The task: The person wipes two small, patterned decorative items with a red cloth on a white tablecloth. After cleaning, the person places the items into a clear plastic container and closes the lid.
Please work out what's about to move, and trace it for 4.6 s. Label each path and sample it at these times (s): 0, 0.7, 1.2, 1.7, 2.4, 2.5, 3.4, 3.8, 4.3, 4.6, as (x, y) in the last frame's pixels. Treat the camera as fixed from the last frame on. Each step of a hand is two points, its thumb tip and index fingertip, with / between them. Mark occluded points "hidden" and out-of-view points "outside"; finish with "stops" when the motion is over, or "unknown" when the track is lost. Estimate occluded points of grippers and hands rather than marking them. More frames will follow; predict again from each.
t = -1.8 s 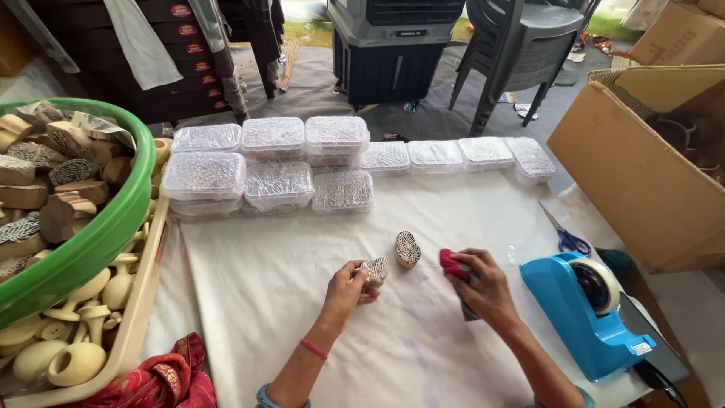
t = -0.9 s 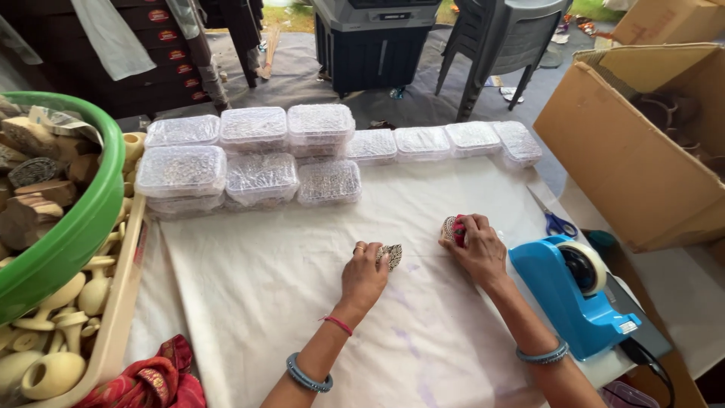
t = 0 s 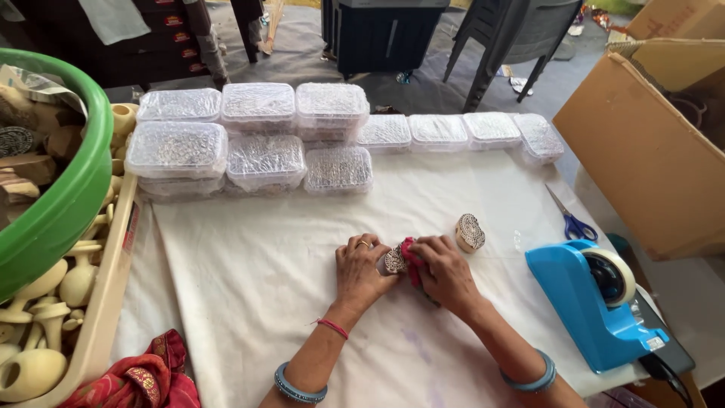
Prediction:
leaf-shaped carved wooden printing block: (393, 262) (391, 265) (391, 264) (394, 260) (397, 255) (397, 255) (395, 246) (392, 248) (378, 241) (379, 242)
red wiping cloth: (412, 262) (408, 260) (407, 265) (401, 270) (396, 270) (396, 270) (419, 253) (416, 256) (414, 255) (405, 268)
left hand: (398, 276)/(390, 253) (396, 277)/(391, 251) (397, 274)/(392, 254) (398, 275)/(390, 252) (390, 271)/(389, 253) (390, 267)/(388, 255) (386, 243)/(394, 236) (391, 251)/(388, 233) (378, 243)/(370, 221) (379, 243)/(373, 223)
right hand: (419, 265)/(410, 247) (420, 264)/(407, 248) (422, 274)/(403, 257) (410, 287)/(395, 269) (403, 285)/(390, 270) (405, 284)/(392, 269) (407, 266)/(413, 227) (403, 265)/(410, 233) (413, 261)/(418, 232) (409, 275)/(399, 250)

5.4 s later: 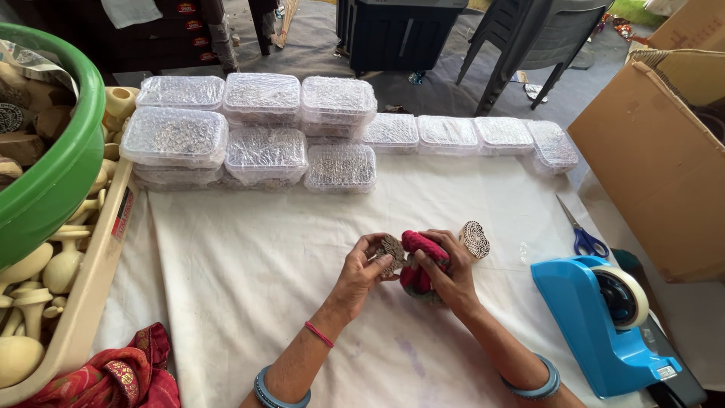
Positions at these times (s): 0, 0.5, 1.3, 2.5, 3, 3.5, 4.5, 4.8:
red wiping cloth: (420, 258) (404, 278) (421, 261) (403, 278) (406, 279) (406, 278) (419, 269) (419, 266)
left hand: (390, 256)/(390, 238) (377, 247)/(382, 232) (402, 276)/(392, 234) (400, 272)/(399, 241) (394, 266)/(387, 235) (396, 267)/(393, 237) (387, 266)/(389, 235) (392, 259)/(393, 234)
right hand: (418, 254)/(420, 234) (411, 282)/(397, 256) (427, 263)/(424, 236) (409, 285)/(397, 264) (416, 286)/(398, 260) (412, 277)/(400, 258) (425, 268)/(414, 244) (416, 263)/(414, 240)

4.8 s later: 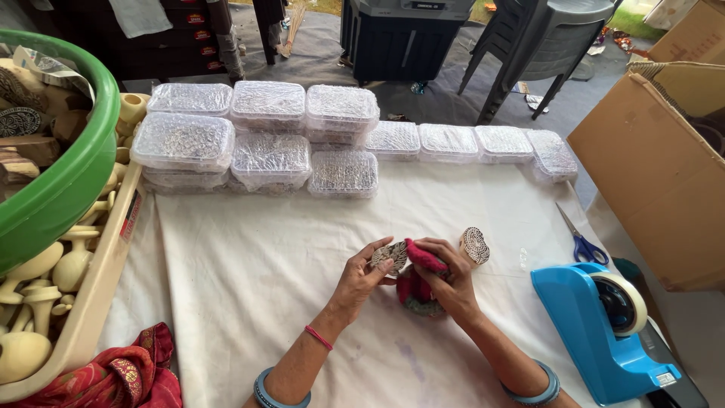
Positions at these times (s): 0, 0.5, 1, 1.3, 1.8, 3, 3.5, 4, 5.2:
red wiping cloth: (419, 270) (395, 280) (410, 274) (395, 279) (407, 279) (419, 276) (412, 280) (405, 275) (404, 283)
left hand: (392, 262)/(394, 238) (384, 274)/(379, 223) (393, 274)/(373, 222) (385, 277)/(378, 224) (387, 281)/(381, 227) (386, 260)/(389, 244) (390, 266)/(380, 237) (394, 282)/(387, 245) (392, 282)/(390, 247)
right hand: (416, 267)/(415, 243) (401, 293)/(390, 267) (418, 278)/(406, 252) (401, 289)/(391, 265) (415, 286)/(400, 261) (414, 271)/(414, 247) (421, 281)/(413, 254) (412, 282)/(400, 258) (413, 289)/(396, 269)

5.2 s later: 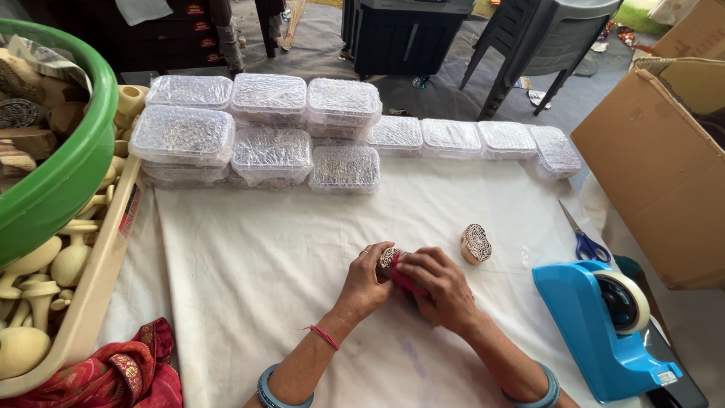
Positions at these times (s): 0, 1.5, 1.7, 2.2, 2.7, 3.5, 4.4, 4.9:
red wiping cloth: (406, 279) (401, 277) (410, 270) (414, 274) (409, 274) (401, 282) (422, 276) (411, 274)
right hand: (414, 285)/(398, 265) (413, 289)/(395, 265) (416, 277)/(404, 254) (423, 285)/(407, 261) (418, 284)/(401, 261) (410, 291)/(391, 272) (431, 273)/(414, 251) (420, 284)/(403, 261)

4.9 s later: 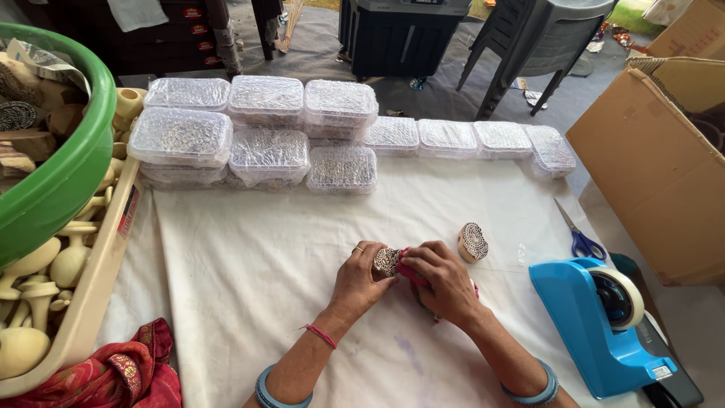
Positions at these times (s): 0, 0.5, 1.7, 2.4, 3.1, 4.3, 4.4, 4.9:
left hand: (396, 281)/(385, 248) (397, 280)/(385, 247) (392, 278)/(393, 246) (397, 267)/(387, 245) (389, 262)/(383, 243) (384, 262)/(387, 243) (382, 265)/(384, 245) (378, 260)/(380, 245)
right hand: (418, 282)/(402, 259) (418, 286)/(398, 260) (414, 278)/(400, 253) (408, 271)/(396, 251) (425, 275)/(412, 251) (420, 283)/(396, 261) stops

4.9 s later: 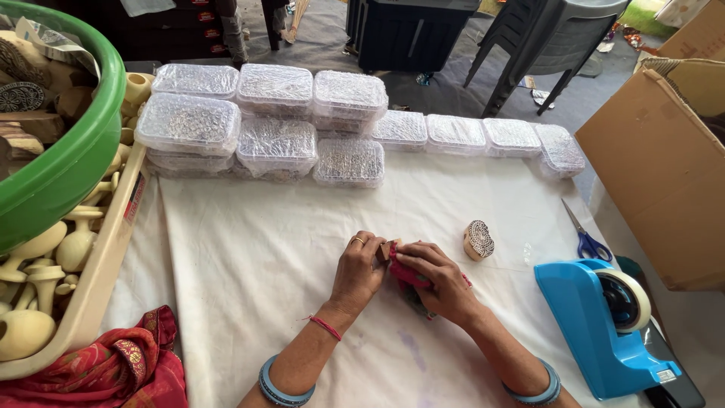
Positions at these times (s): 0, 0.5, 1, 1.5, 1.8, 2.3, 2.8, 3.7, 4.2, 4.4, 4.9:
leaf-shaped carved wooden printing block: (385, 250) (387, 250) (388, 253) (392, 252) (387, 255) (388, 252) (384, 245) (392, 253) (403, 259) (405, 262) (397, 261)
red wiping cloth: (406, 272) (402, 274) (419, 271) (424, 264) (421, 270) (429, 261) (413, 257) (430, 271) (426, 262) (428, 266) (431, 270)
left hand: (381, 257)/(383, 241) (380, 259)/(386, 242) (387, 263)/(388, 244) (386, 260)/(392, 240) (357, 258)/(373, 220) (384, 271)/(383, 216) (377, 260)/(381, 214) (390, 273)/(387, 219) (400, 278)/(408, 227) (403, 283)/(409, 229) (396, 278)/(397, 229)
right hand: (422, 283)/(397, 256) (413, 286)/(392, 256) (431, 271)/(415, 244) (431, 261)/(424, 236) (428, 268)/(415, 246) (440, 254)/(437, 232) (389, 283)/(373, 256) (440, 270)/(421, 245) (428, 260)/(415, 236) (428, 266)/(412, 244) (438, 265)/(425, 242)

